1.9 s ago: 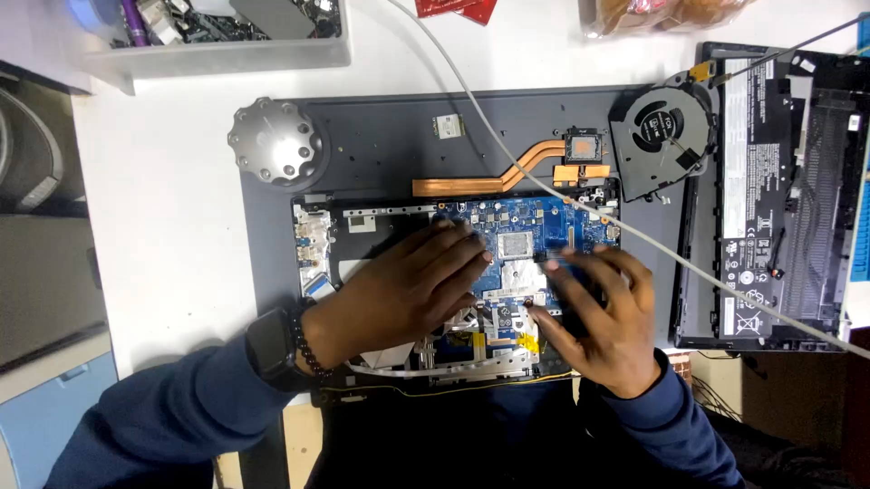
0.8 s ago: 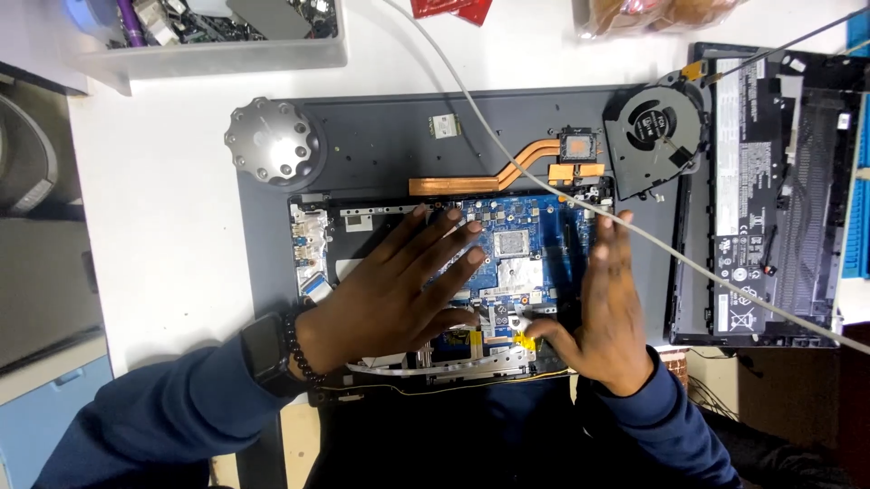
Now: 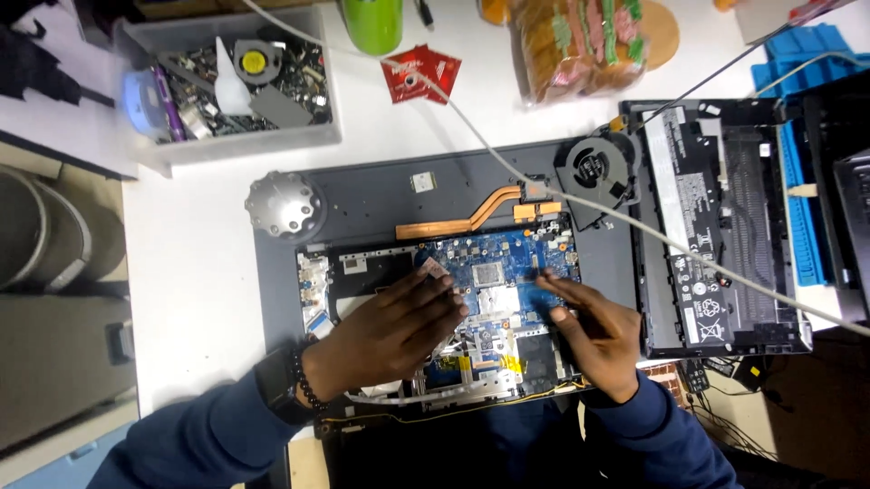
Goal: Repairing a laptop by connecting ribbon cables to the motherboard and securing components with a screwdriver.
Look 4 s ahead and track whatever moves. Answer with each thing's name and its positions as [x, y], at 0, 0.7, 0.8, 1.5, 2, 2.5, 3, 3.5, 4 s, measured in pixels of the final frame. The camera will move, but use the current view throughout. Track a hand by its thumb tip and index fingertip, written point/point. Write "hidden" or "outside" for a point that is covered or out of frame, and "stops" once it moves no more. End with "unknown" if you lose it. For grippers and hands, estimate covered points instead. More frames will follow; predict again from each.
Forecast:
right hand: [549, 312]/[547, 281] [547, 317]/[539, 293] [548, 319]/[537, 295] [545, 322]/[534, 296] [542, 323]/[531, 296] [543, 322]/[529, 296] [538, 308]/[526, 288] [551, 316]/[591, 259] [518, 326]/[554, 250]

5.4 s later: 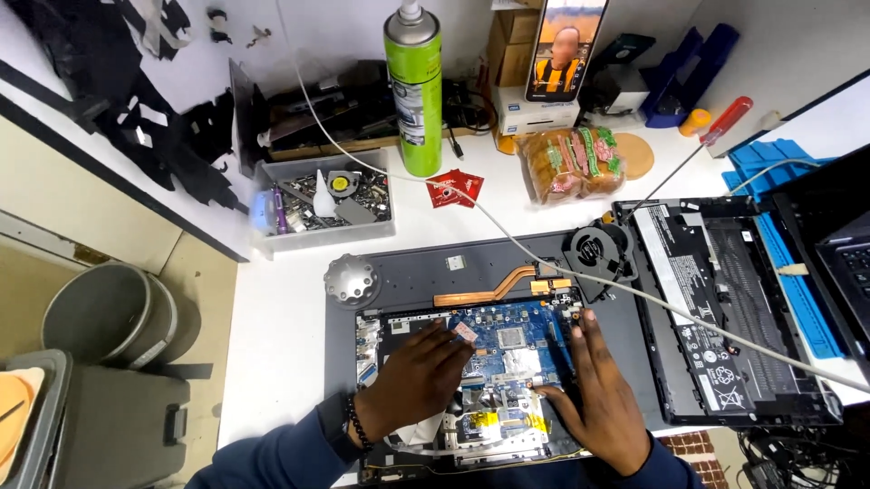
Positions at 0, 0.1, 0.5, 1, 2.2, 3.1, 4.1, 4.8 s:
left hand: [464, 367]/[475, 349] [463, 365]/[479, 343] [468, 369]/[481, 343] [474, 376]/[477, 342] [473, 377]/[481, 349] [479, 370]/[458, 315] [431, 318]/[427, 298] [444, 358]/[439, 350]
right hand: [539, 393]/[578, 328] [531, 401]/[579, 337] [531, 402]/[560, 333] [533, 393]/[568, 326] [531, 394]/[549, 326] [535, 393]/[573, 323] stops

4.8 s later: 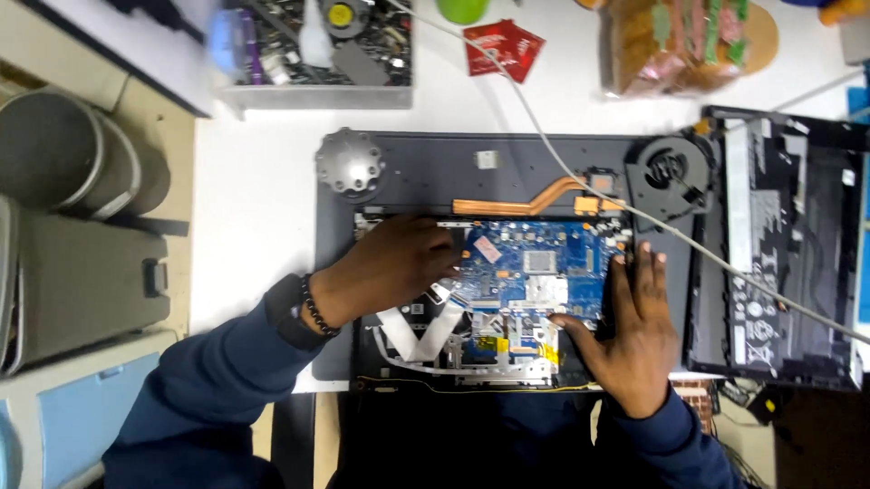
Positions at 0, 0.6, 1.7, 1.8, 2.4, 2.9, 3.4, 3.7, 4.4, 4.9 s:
left hand: [458, 273]/[453, 264] [463, 265]/[461, 259] [436, 264]/[458, 272] [435, 262]/[458, 272] [459, 259]/[455, 253] [366, 256]/[386, 238] [352, 231]/[353, 251] [355, 229]/[364, 242] [387, 236]/[373, 234] [381, 231]/[379, 233]

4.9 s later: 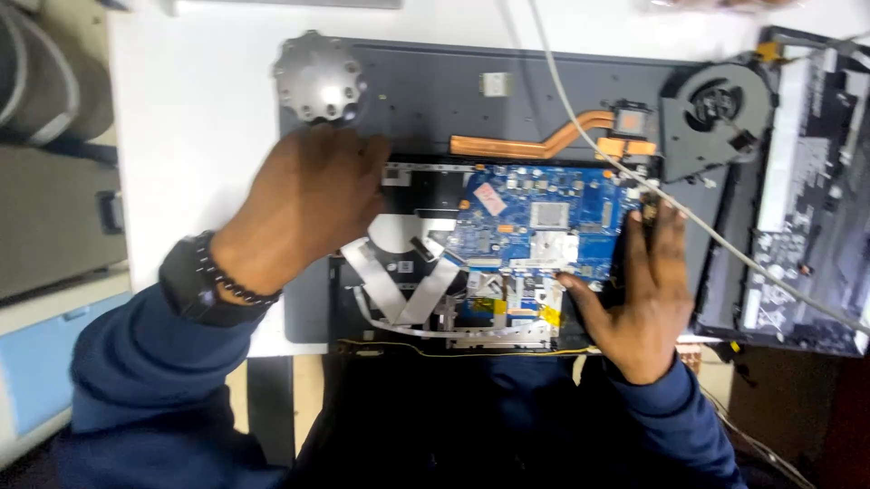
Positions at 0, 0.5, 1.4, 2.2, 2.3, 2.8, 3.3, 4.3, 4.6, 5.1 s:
left hand: [365, 173]/[363, 175] [362, 179]/[357, 167] [362, 170]/[350, 164] [363, 170]/[351, 164] [364, 172]/[352, 165] [368, 170]/[352, 173] [365, 165]/[348, 175] [379, 170]/[360, 158] stops
right hand: [562, 277]/[633, 216] [654, 286]/[671, 288] [624, 290]/[652, 295] [626, 288]/[620, 270] [623, 284]/[620, 270] [629, 312]/[627, 301] [518, 425]/[505, 400] [472, 393]/[479, 382] [483, 423]/[490, 409] [592, 375]/[595, 357]

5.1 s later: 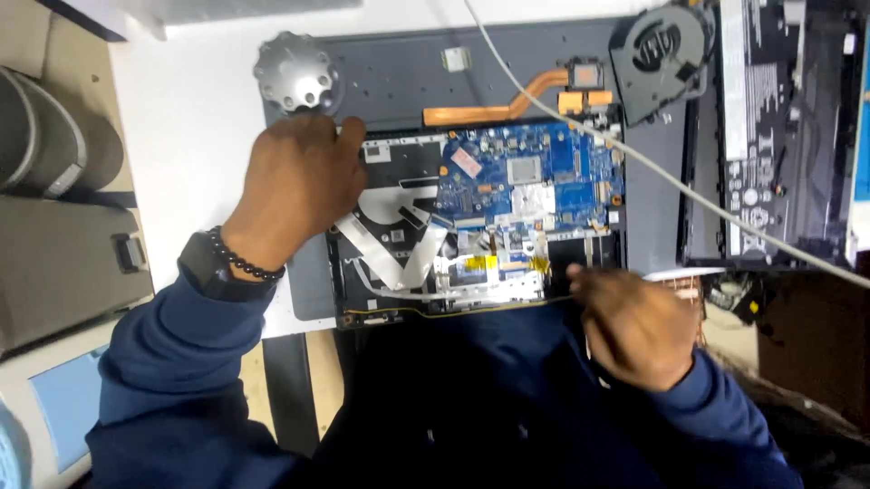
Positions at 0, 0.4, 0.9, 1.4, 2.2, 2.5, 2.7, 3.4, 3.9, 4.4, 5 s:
left hand: [350, 160]/[342, 151] [383, 161]/[354, 174] [451, 261]/[467, 234] [456, 316]/[487, 240] [452, 297]/[470, 255] [451, 290]/[471, 251] [452, 284]/[474, 248] [451, 274]/[475, 243] [459, 267]/[479, 234] [462, 299]/[475, 234] [455, 234]/[459, 222]
right hand: [580, 312]/[579, 294] [563, 288]/[547, 281] [550, 274]/[547, 260] [544, 275]/[541, 268] [541, 271]/[534, 254] [532, 275]/[534, 256] [529, 273]/[532, 254] [527, 271]/[531, 255] [526, 271]/[533, 255] [525, 268]/[533, 253] [615, 450]/[545, 444]

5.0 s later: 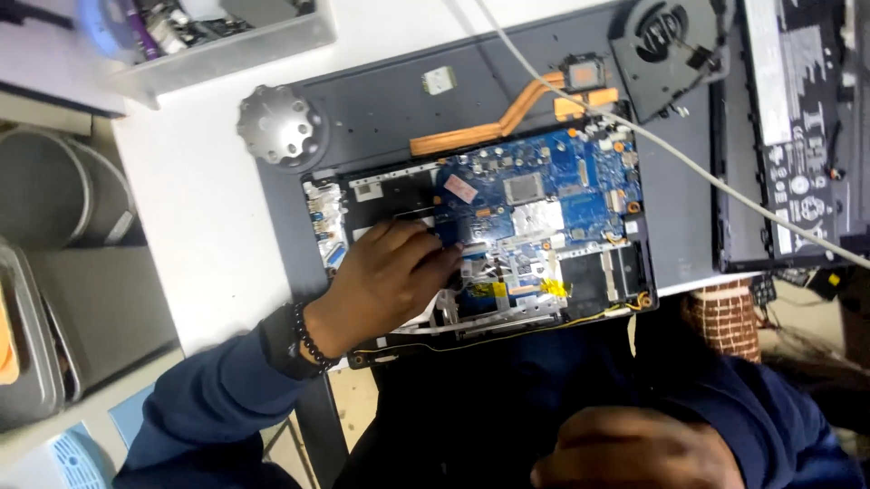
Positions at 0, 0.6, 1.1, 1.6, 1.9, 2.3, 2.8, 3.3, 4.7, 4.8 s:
left hand: [453, 266]/[456, 253] [472, 260]/[470, 252] [473, 265]/[473, 250] [472, 270]/[469, 263] [462, 273]/[460, 264] [405, 235]/[408, 221] [390, 243]/[391, 213] [408, 243]/[412, 220] [425, 259]/[426, 244] [427, 261]/[428, 246]
right hand: outside [544, 452]/[504, 430] [489, 467]/[444, 407] [580, 263]/[576, 226] [579, 250]/[577, 225] [578, 248]/[575, 234] [587, 240]/[581, 221] [584, 243]/[579, 226] [576, 248]/[571, 235] [577, 248]/[572, 235]

